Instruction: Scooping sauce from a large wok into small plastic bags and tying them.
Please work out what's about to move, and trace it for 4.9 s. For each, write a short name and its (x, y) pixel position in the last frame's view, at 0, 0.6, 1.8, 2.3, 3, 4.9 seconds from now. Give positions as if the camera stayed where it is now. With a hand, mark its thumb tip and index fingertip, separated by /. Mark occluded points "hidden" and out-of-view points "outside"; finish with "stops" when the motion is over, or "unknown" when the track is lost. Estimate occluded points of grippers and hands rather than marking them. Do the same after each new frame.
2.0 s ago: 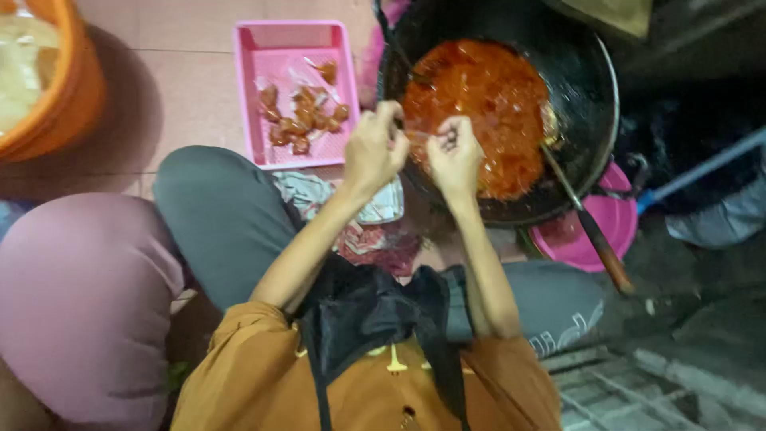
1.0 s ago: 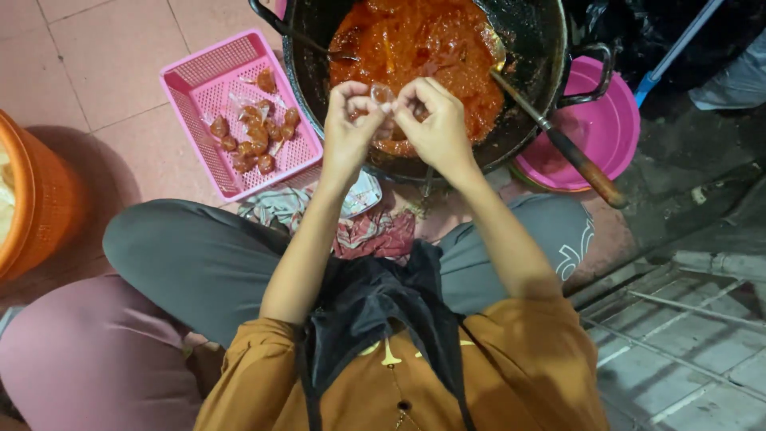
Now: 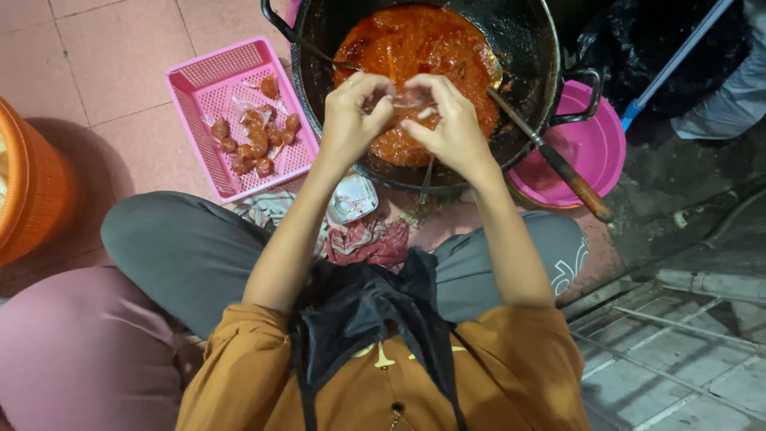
small clear plastic sauce bag: (403, 108) (405, 124) (397, 149) (381, 152) (362, 169) hidden
left hand: (384, 98)/(385, 88) (411, 121)/(413, 112) (414, 156)/(415, 132) (401, 159)/(404, 160) (384, 168)/(378, 183) unknown
right hand: (407, 115)/(408, 84) (415, 106)/(418, 100) (387, 135)/(390, 127) (344, 260)/(358, 219) outside (79, 331)/(25, 306)

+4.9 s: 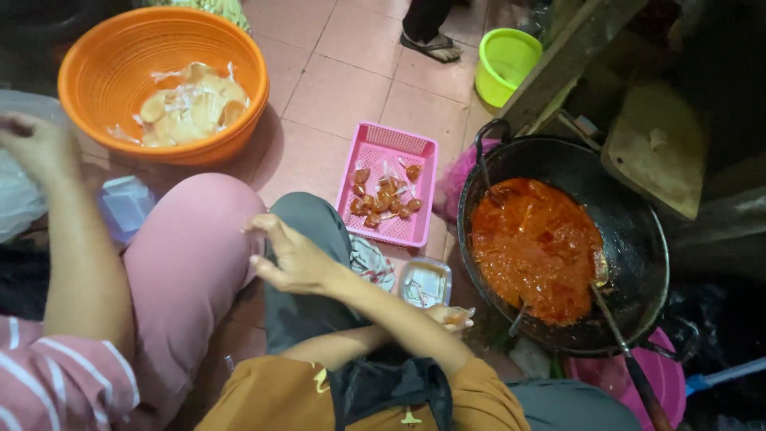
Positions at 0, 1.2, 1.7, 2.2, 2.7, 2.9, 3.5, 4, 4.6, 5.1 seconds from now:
small clear plastic sauce bag: hidden (507, 277) (609, 330) (632, 377) (563, 304) (556, 310) (509, 306) (497, 326) (474, 292) (450, 295)
right hand: (256, 260)/(255, 224) (524, 286)/(529, 261) (635, 332)/(637, 323) (657, 362)/(646, 355) (619, 351)/(634, 322) (547, 349)/(542, 305) (524, 319)/(511, 316) (515, 327)/(518, 323) (481, 292)/(489, 283) (466, 290)/(477, 280)

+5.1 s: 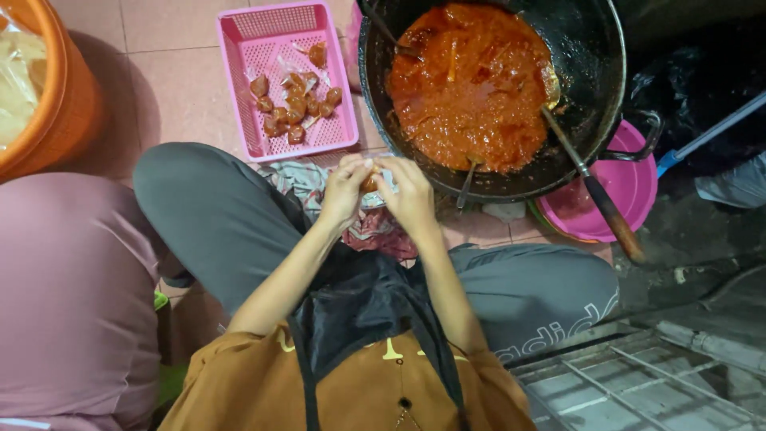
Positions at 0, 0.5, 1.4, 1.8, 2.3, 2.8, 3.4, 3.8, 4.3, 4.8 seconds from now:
small clear plastic sauce bag: hidden hidden hidden hidden hidden hidden (385, 189) (388, 195) (428, 202) (390, 223)
red checked cloth: (381, 233) (381, 233) (391, 223) (406, 210) (404, 228) (397, 236) stops
left hand: (372, 168)/(377, 170) (348, 168)/(346, 162) (368, 174)/(386, 189) (389, 190)/(389, 201) (390, 217)/(388, 224) (380, 217)/(382, 210) (376, 182)/(389, 192) (389, 186)/(392, 190) (384, 173)/(386, 173) (393, 194)/(385, 175)
right hand: (380, 174)/(386, 158) (369, 159)/(369, 154) (366, 201)/(364, 191) (392, 237)/(397, 219) (383, 240)/(387, 242) (381, 184)/(383, 182) (390, 183)/(397, 186) (392, 202)/(395, 202) (440, 208)/(436, 203) (405, 228)/(399, 223)

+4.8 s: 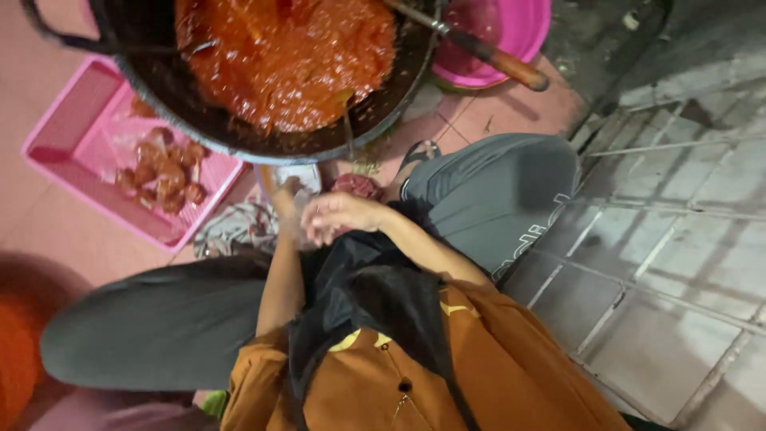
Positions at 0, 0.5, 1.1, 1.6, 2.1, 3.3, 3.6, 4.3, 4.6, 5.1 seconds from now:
small clear plastic sauce bag: (299, 221) (318, 208) (319, 205) (302, 203) (295, 206) (301, 203) (298, 202) (293, 185) (266, 178) (222, 117)
small metal spoon: (347, 123) (347, 123) (347, 123) (347, 123) (347, 123) (347, 123) (347, 123) (347, 123) (355, 111) (362, 63)
left hand: (304, 180)/(285, 169) (313, 210)/(318, 214) (319, 201)/(314, 204) (291, 202)/(283, 200) (281, 205)/(275, 195) (287, 204)/(261, 176) (286, 206)/(263, 177) (283, 177)/(265, 143) (239, 174)/(219, 149) (177, 130)/(176, 97)
right hand: (316, 215)/(307, 214) (321, 198)/(325, 200) (323, 202)/(318, 199) (312, 190)/(317, 188) (305, 208)/(303, 198) (309, 173)/(305, 163) (306, 178)/(302, 173) (292, 220)/(293, 190) (339, 185)/(317, 142) (356, 62)/(354, 55)

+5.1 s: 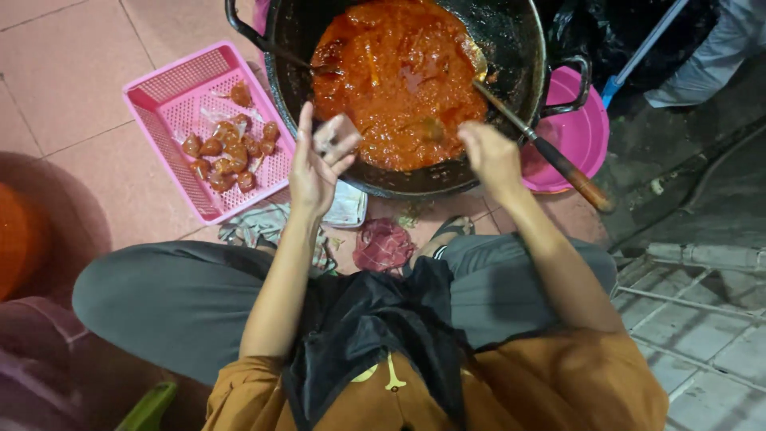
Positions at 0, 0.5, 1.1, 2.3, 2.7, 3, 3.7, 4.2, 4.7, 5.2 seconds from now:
small clear plastic sauce bag: (336, 135) (335, 112) (349, 116) (371, 122) (382, 124) (378, 123) (371, 127) (366, 120) (369, 120) (356, 116)
small metal spoon: (448, 134) (454, 108) (464, 111) (495, 77) (494, 56) (466, 58) (402, 125) (470, 137) (460, 125) (478, 124)
left hand: (301, 132)/(307, 106) (298, 114)/(303, 87) (309, 115)/(316, 89) (324, 117)/(342, 93) (324, 126)/(343, 97) (327, 128)/(343, 98) (322, 117)/(338, 96) (310, 95)/(349, 90) (316, 88)/(356, 93) (302, 100)/(341, 86)
right hand: (460, 136)/(460, 130) (485, 103)/(472, 106) (500, 100)/(489, 104) (555, 40)/(526, 61) outside/(523, 28) outside/(488, 25) (416, 115)/(414, 108) (492, 121)/(484, 119) (518, 108)/(493, 119) (511, 115)/(496, 118)

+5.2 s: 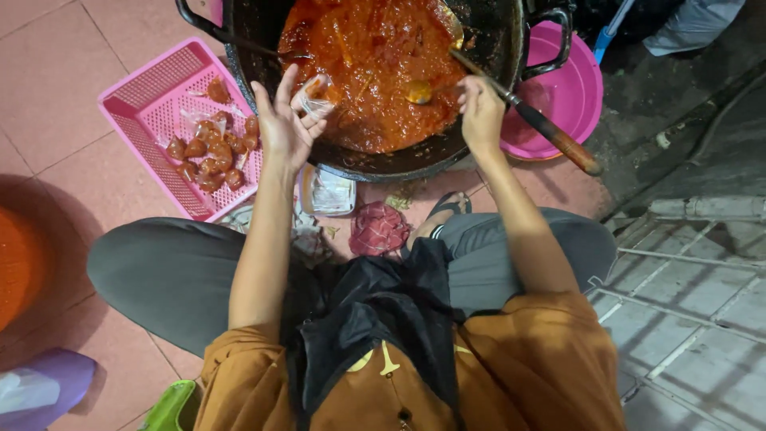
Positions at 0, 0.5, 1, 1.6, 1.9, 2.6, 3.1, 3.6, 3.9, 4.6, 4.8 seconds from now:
small clear plastic sauce bag: (314, 97) (313, 99) (314, 111) (341, 120) (338, 120) (340, 116) (331, 113) (341, 125) (335, 125) (344, 125) (348, 120)
small metal spoon: (440, 92) (433, 122) (440, 97) (417, 79) (394, 88) (423, 77) (426, 87) (411, 120) (403, 136) (383, 178) (383, 178)
left hand: (252, 84)/(295, 66) (247, 88)/(288, 63) (254, 102)/(292, 77) (286, 113)/(323, 87) (283, 114)/(319, 87) (275, 112)/(313, 86) (269, 111)/(309, 84) (293, 131)/(312, 104) (293, 132)/(307, 104) (334, 124)/(320, 112) (324, 115)/(307, 104)
right hand: (474, 79)/(461, 85) (462, 93)/(453, 106) (485, 70)/(463, 87) (456, 38)/(439, 55) (424, 70)/(418, 77) (479, 51)/(458, 63) (484, 67)/(463, 76) (366, 129)/(352, 134) (353, 125)/(344, 129) (357, 117)/(360, 109) (360, 109)/(364, 99)

